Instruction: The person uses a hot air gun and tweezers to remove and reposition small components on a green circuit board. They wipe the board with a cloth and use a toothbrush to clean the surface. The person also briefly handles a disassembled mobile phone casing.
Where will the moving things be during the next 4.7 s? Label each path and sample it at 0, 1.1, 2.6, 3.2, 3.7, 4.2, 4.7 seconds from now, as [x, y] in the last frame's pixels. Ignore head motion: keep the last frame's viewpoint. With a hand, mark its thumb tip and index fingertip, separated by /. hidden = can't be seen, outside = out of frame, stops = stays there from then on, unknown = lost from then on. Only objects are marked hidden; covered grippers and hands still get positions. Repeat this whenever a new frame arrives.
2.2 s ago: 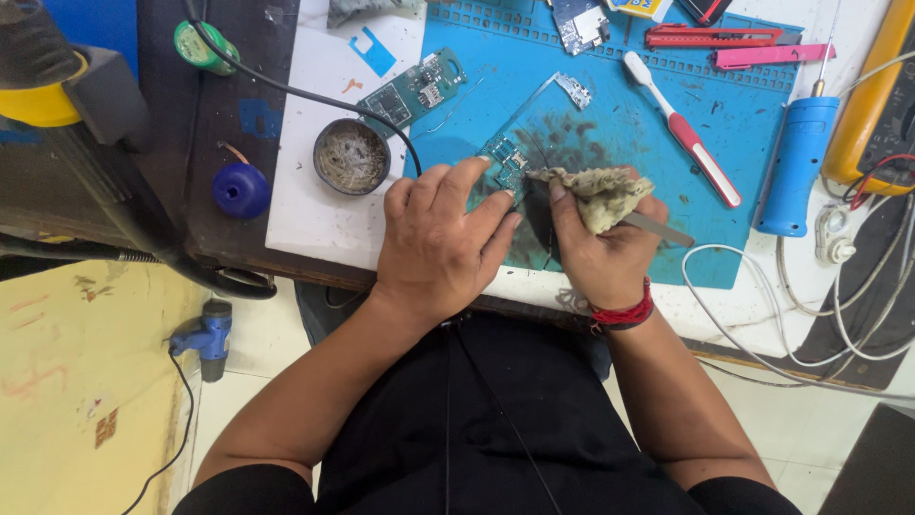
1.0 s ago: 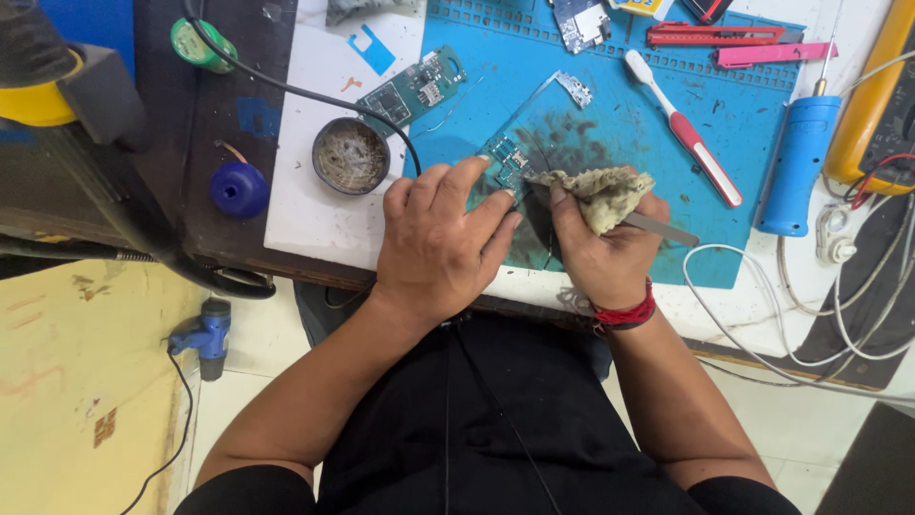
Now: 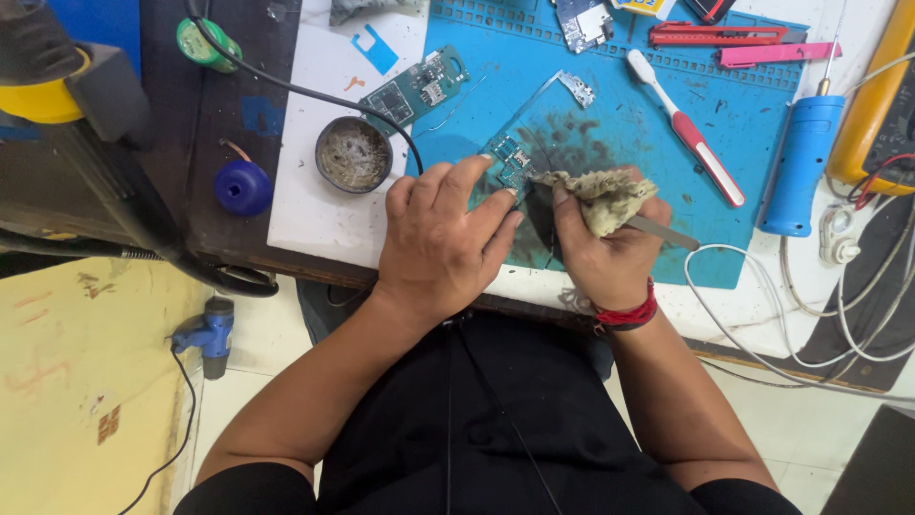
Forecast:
green circuit board with L-shaped arm: [508, 160] [518, 191] [524, 195] [502, 178] [529, 180] [532, 198] [522, 198]
stained cleaning cloth: [608, 196] [597, 295] hidden hidden hidden hidden hidden
metal tweezers: [639, 222] [525, 330] [688, 278] [890, 339] [814, 287] [765, 254] [706, 149]
left hand: [514, 220]/[507, 197] [536, 360]/[511, 341] [556, 203]/[519, 128] [508, 202]/[479, 150] [519, 207]/[522, 142] [529, 238]/[528, 169] [518, 236]/[497, 168]
right hand: [562, 190]/[587, 186] [700, 303]/[598, 259] [678, 265]/[678, 263] [808, 322]/[833, 292] [794, 342]/[790, 308] [755, 236]/[732, 209] [650, 154]/[655, 131]

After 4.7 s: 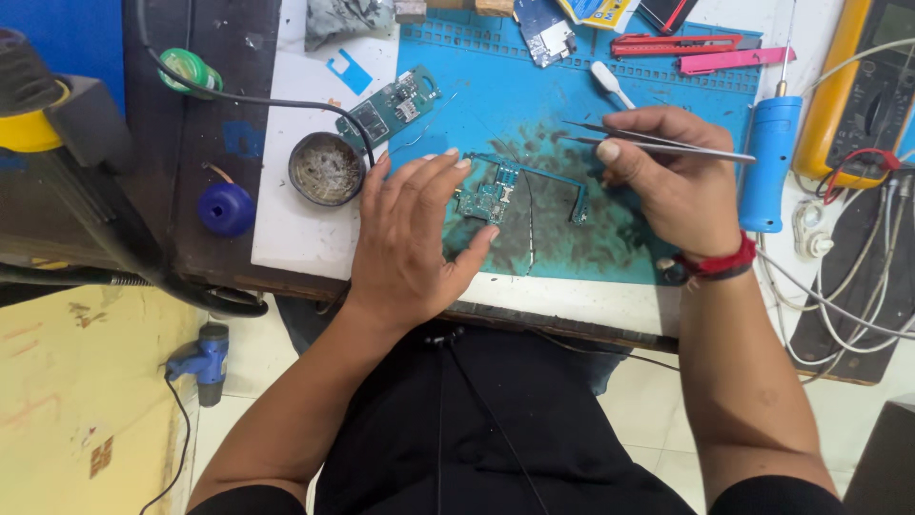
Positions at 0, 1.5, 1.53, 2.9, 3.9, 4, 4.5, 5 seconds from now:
metal tweezers: [661, 143] [650, 144] [650, 144] [637, 191] [589, 232] [588, 232] [576, 233] [576, 235]
left hand: [489, 233]/[462, 166] [487, 228]/[460, 167] [486, 227]/[459, 167] [483, 230]/[456, 170] [480, 233]/[470, 219] [480, 232]/[471, 219] [479, 233]/[473, 220] [482, 240]/[480, 220]
right hand: [609, 150]/[613, 129] [598, 148]/[607, 135] [598, 149]/[606, 136] [661, 178]/[650, 193] [540, 228]/[546, 214] [538, 228]/[544, 215] stops

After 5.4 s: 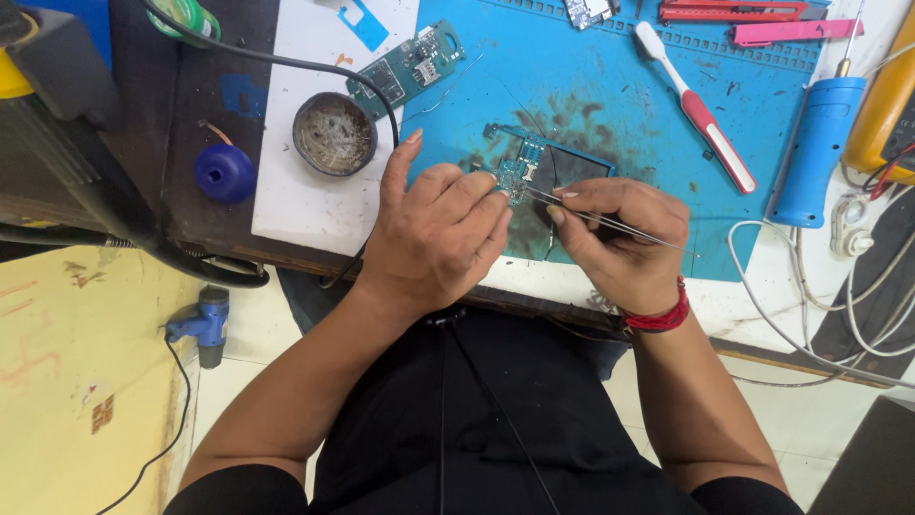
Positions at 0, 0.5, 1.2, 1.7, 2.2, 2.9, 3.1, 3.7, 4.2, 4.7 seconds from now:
green circuit board with L-shaped arm: [518, 170] [518, 169] [517, 167] [516, 169] [517, 166] [518, 153] stops
metal tweezers: [608, 222] [612, 220] [611, 219] [611, 221] [637, 214] [647, 231] [622, 219] [608, 196] [608, 203] [607, 205]
left hand: [505, 218]/[500, 199] [507, 215]/[500, 198] [506, 220]/[508, 192] [505, 222]/[510, 193] [506, 218]/[509, 188] [499, 194]/[501, 146] [502, 203]/[501, 168] [504, 213]/[510, 181] stops
right hand: [557, 210]/[568, 197] [558, 210]/[569, 197] [558, 210]/[568, 196] [558, 211]/[567, 197] [580, 198]/[597, 180] [583, 192]/[600, 172] [569, 199]/[584, 185] [559, 198]/[575, 190] stops

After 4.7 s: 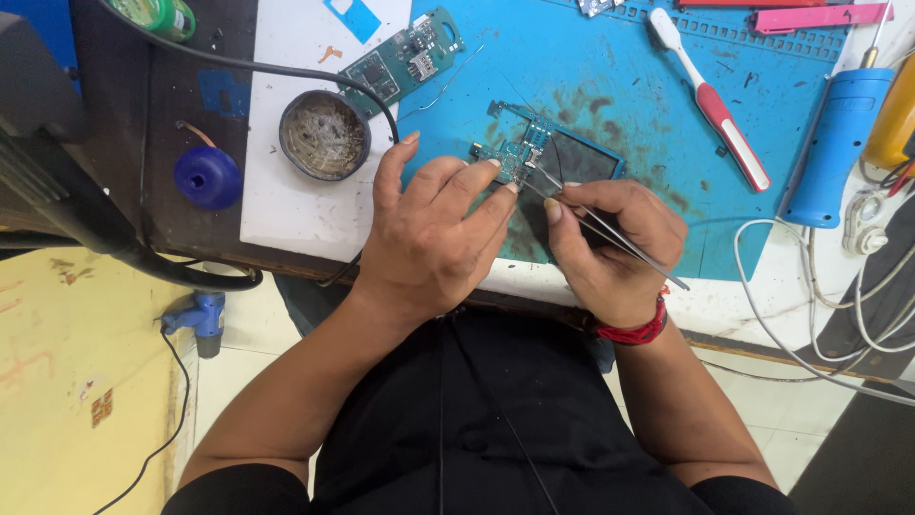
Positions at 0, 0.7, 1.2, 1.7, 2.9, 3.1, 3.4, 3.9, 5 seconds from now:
green circuit board with L-shaped arm: [518, 154] [517, 154] [516, 155] [546, 191] stops
metal tweezers: [605, 229] [606, 225] [631, 246] outside hidden hidden hidden hidden hidden
disassembled phone with yellow parts card: hidden [523, 43] [523, 43] [523, 43] [523, 43] [543, 65] [535, 22] [575, 66] outside
left hand: [506, 217]/[510, 185] [504, 219]/[508, 188] [507, 209]/[506, 184] [514, 226]/[510, 205] [516, 159]/[424, 56] [513, 144]/[415, 38] [492, 122]/[377, 5] [497, 184]/[403, 77] [488, 198]/[440, 121]
right hand: [556, 200]/[573, 192] [555, 200]/[571, 191] [569, 195]/[584, 189] [636, 198]/[640, 161] [620, 124]/[660, 65] [638, 102]/[652, 59] [661, 25]/[630, 47] [687, 80]/[667, 110] outside

